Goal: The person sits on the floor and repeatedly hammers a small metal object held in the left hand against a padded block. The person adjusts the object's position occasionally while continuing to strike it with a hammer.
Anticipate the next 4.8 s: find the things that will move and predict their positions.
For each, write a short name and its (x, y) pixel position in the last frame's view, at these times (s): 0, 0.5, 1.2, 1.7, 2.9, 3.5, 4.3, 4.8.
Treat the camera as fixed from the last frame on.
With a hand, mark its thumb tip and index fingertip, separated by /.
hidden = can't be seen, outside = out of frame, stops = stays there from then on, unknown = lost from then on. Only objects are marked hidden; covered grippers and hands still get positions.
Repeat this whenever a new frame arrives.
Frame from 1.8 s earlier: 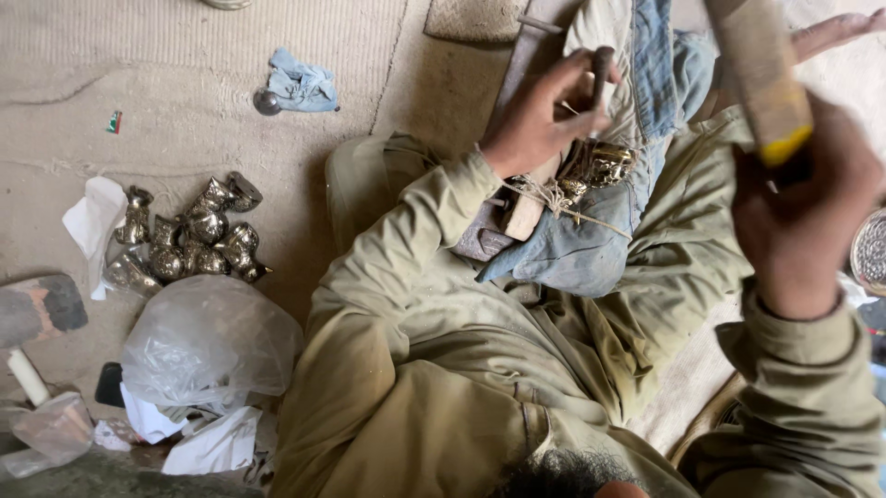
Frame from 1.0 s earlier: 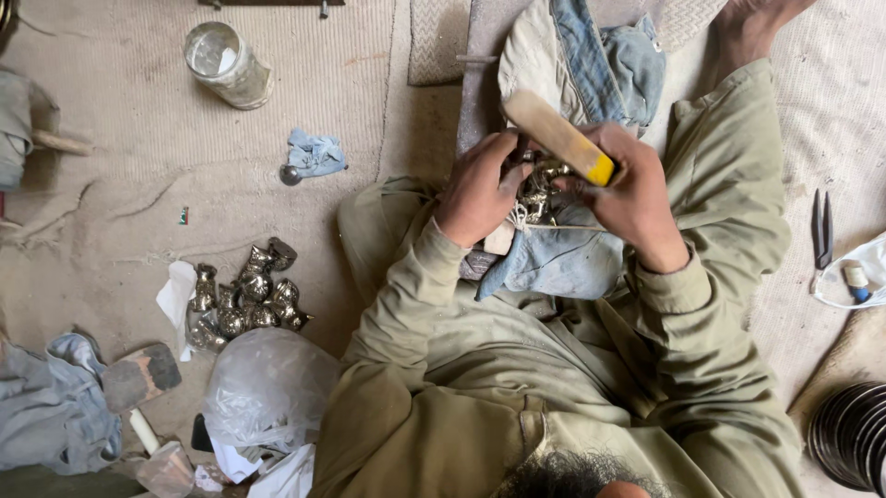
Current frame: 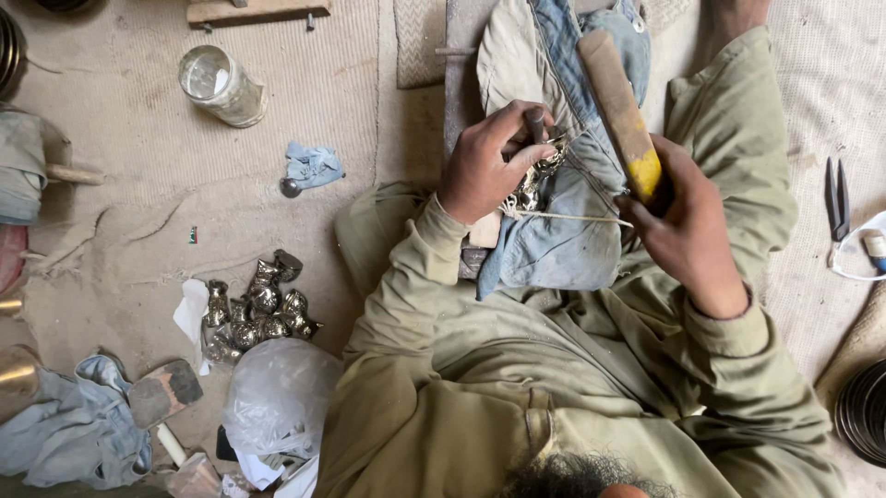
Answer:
wooden mallet stick with yellow handle: (623, 122) (662, 135) (665, 141) (639, 119) (624, 134) (639, 140) (624, 158) (611, 164)
dark metal punch: (536, 129) (540, 133) (542, 135) (531, 121) hidden (523, 126) (499, 140) (501, 125)
left hand: (552, 148)/(544, 116) (549, 157)/(546, 117) (550, 159)/(547, 121) (544, 147)/(534, 111) (544, 146)/(527, 127) (540, 145)/(526, 115) (511, 155)/(511, 129) (510, 137)/(513, 118)
right hand: (614, 197)/(637, 140) (704, 183)/(706, 131) (738, 199)/(721, 141) (726, 174)/(707, 107) (719, 177)/(679, 130) (707, 170)/(683, 135) (584, 214)/(597, 172) (566, 214)/(582, 161)

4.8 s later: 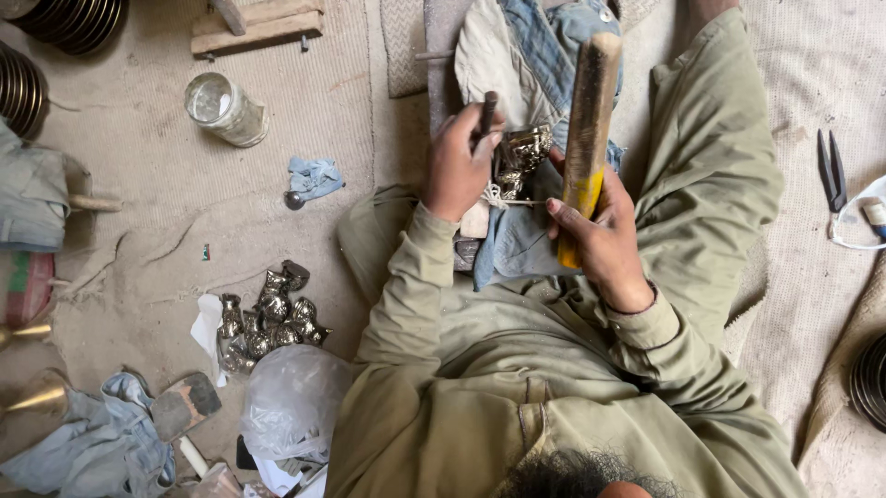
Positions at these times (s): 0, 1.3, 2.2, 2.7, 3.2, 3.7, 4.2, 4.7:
wooden mallet stick with yellow handle: (588, 149) (597, 140) (600, 153) (598, 151) (598, 152) (617, 130) (596, 144) (628, 135)
dark metal punch: (485, 119) (528, 141) hidden hidden hidden (528, 139) stops
left hand: (494, 130)/(495, 111) (547, 151)/(530, 134) (546, 155)/(538, 136) (545, 152)/(537, 126) (548, 153)/(539, 128) (545, 152)/(533, 134) (541, 154)/(529, 134) (539, 155)/(527, 126)
right hand: (547, 200)/(560, 149) (688, 165)/(653, 128) (689, 164)/(639, 136) (693, 179)/(645, 142) (702, 168)/(646, 138) (713, 164)/(664, 127) (703, 165)/(655, 129) (711, 171)/(671, 132)

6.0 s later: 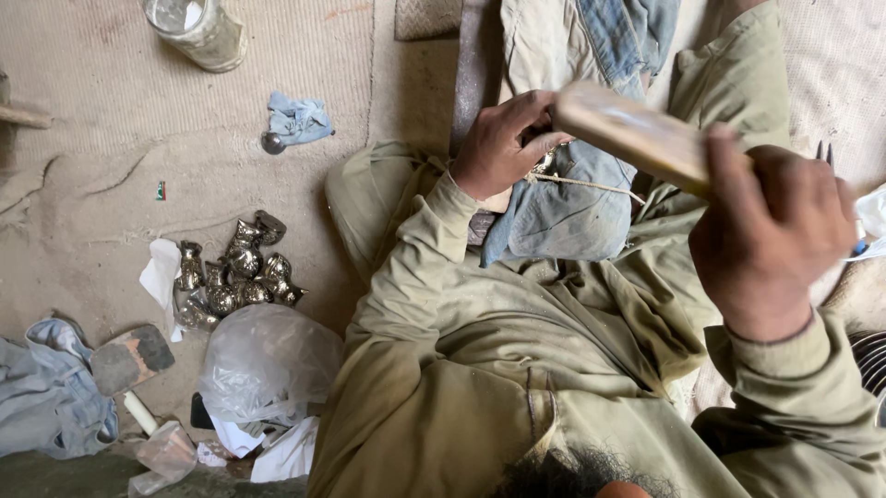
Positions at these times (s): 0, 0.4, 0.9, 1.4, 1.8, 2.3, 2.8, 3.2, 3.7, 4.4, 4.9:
wooden mallet stick with yellow handle: (658, 145) (646, 169) (723, 244) (655, 70) (633, 75) (615, 61) (628, 78) (626, 75) (643, 84) (668, 111) (634, 97)
dark metal punch: hidden hidden (516, 124) (531, 97) (540, 100) (538, 94) (540, 96) (542, 97) (543, 97) (526, 112) (538, 116)
left hand: (567, 139)/(562, 101) (559, 138)/(562, 102) (542, 120)/(524, 100) (560, 112)/(535, 87) (566, 113)/(539, 88) (561, 113)/(537, 83) (563, 110)/(541, 87) (562, 110)/(542, 89) (565, 114)/(545, 84) (556, 121)/(531, 101) (557, 119)/(537, 111)
right hand: (742, 193)/(727, 137) (735, 183)/(703, 151) (588, 204)/(615, 194) (668, 125)/(701, 91) (714, 71)/(714, 63) (710, 70)/(722, 67) (710, 76)/(719, 73) (711, 72)/(719, 63) (728, 96)/(733, 88) (744, 124)/(746, 114) (739, 106)/(723, 67)

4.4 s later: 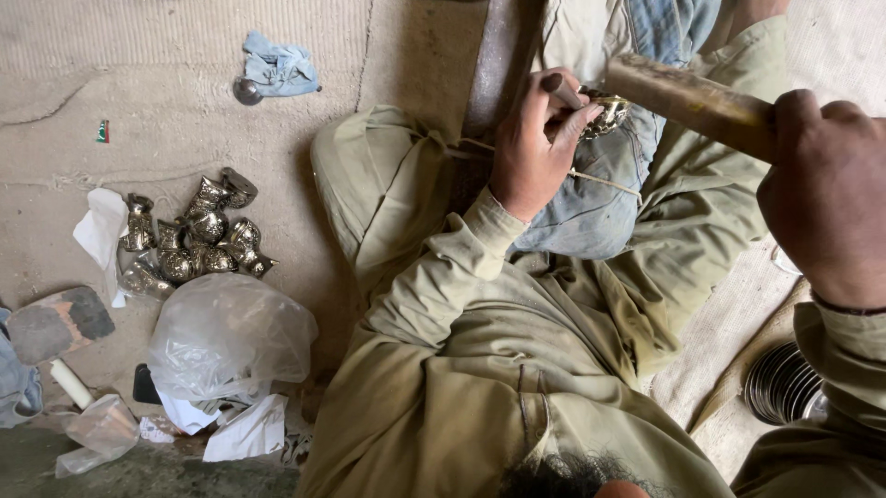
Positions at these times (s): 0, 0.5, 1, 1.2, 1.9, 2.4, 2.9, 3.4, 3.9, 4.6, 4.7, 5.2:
wooden mallet stick with yellow handle: (709, 111) (691, 91) (689, 92) (686, 98) (694, 104) (719, 109) (711, 155) (699, 196) (729, 197) (722, 195) (771, 224) (704, 185)
dark metal punch: (566, 94) (574, 99) hidden hidden hidden hidden hidden (604, 105) (688, 123) (674, 131) stops
left hand: (597, 107)/(574, 82) (595, 106)/(573, 94) (592, 109)/(573, 88) (592, 109)/(575, 90) (594, 109)/(581, 87) (589, 113)/(568, 83) (583, 120)/(578, 88) (628, 117)/(627, 91) (661, 133)/(713, 117) (646, 131)/(701, 123) stops
right hand: (787, 133)/(791, 123) (804, 114)/(800, 70) (779, 118)/(792, 102) (792, 129)/(795, 110) (811, 143)/(805, 101) (804, 156)/(805, 102) (788, 165)/(801, 133) (660, 234)/(677, 231) (678, 205)/(705, 214) (696, 200)/(723, 204) (700, 205)/(749, 199) (694, 206)/(714, 210)

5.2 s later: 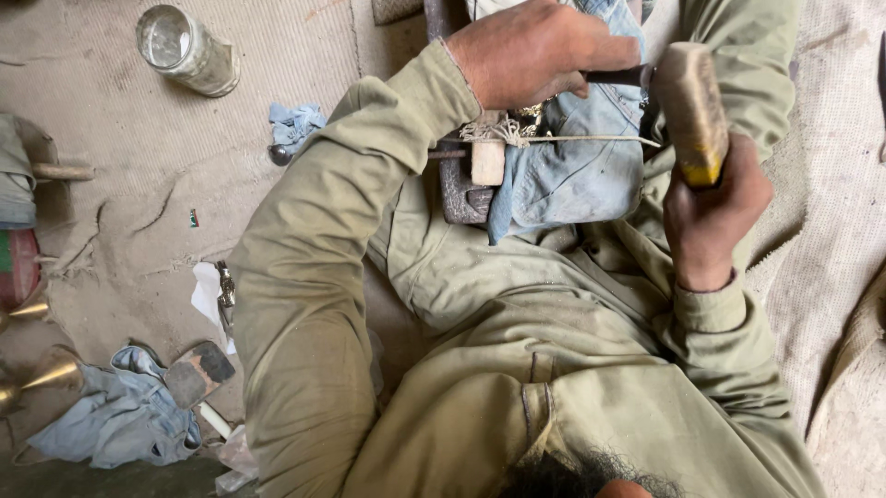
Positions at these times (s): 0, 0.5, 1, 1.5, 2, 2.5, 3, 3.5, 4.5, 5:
wooden mallet stick with yellow handle: (694, 116) (687, 124) (730, 146) (719, 143) (785, 154) (779, 139) (692, 118) (665, 118) (674, 107) (667, 107)
dark metal punch: (613, 76) (614, 82) (608, 89) (610, 86) (604, 79) (563, 50) (585, 66) (575, 69) (582, 65) (582, 68)
left hand: (585, 86)/(636, 57) (581, 81)/(632, 66) (577, 88)/(634, 69) (576, 77)/(632, 67) (581, 81)/(624, 60) (580, 77)/(578, 40) (586, 89)/(600, 51) (581, 86)/(590, 47) (580, 86)/(602, 38) (577, 92)/(600, 47)
right hand: (691, 144)/(714, 142) (690, 150)/(700, 142) (685, 150)/(698, 150) (687, 142)/(709, 140) (700, 150)/(732, 131) (700, 157)/(730, 144) (691, 150)/(716, 140) (724, 131)/(733, 121) (719, 135)/(719, 125) (709, 138)/(714, 122)

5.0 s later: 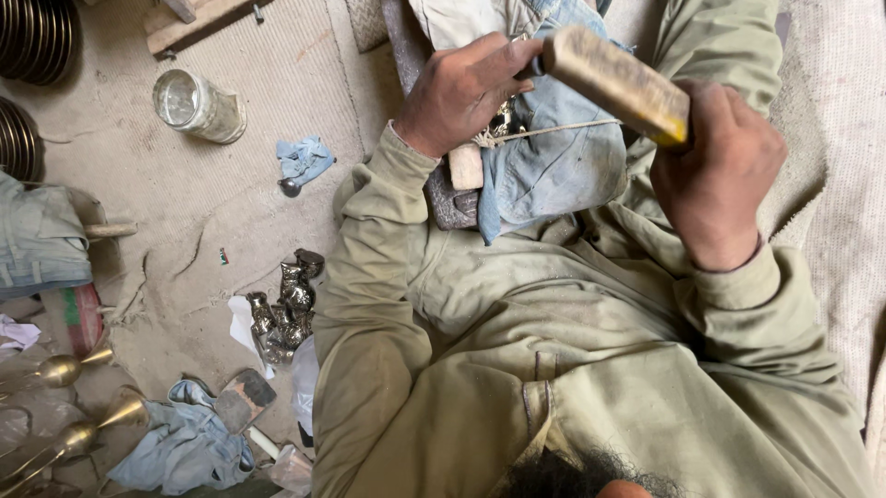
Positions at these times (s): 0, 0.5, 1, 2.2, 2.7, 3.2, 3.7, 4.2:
wooden mallet stick with yellow handle: (626, 90) (629, 109) (618, 99) (592, 114) (605, 108) (618, 92) (612, 98) (594, 88)
dark metal punch: (532, 68) (530, 82) (494, 88) hidden hidden (483, 80) (490, 82) (498, 84)
left hand: (533, 91)/(542, 45) (535, 94)/(538, 58) (523, 96)/(512, 67) (505, 91)/(493, 68) (494, 90)/(491, 61) (507, 95)/(499, 65) (505, 90)/(503, 66) (516, 98)/(507, 68)
right hand: (675, 114)/(674, 97) (678, 112)/(669, 101) (674, 126)/(672, 114) (665, 75)/(663, 79) (673, 92)/(663, 81) (685, 87)/(671, 71) (670, 103)/(664, 84) (656, 122)/(656, 105)

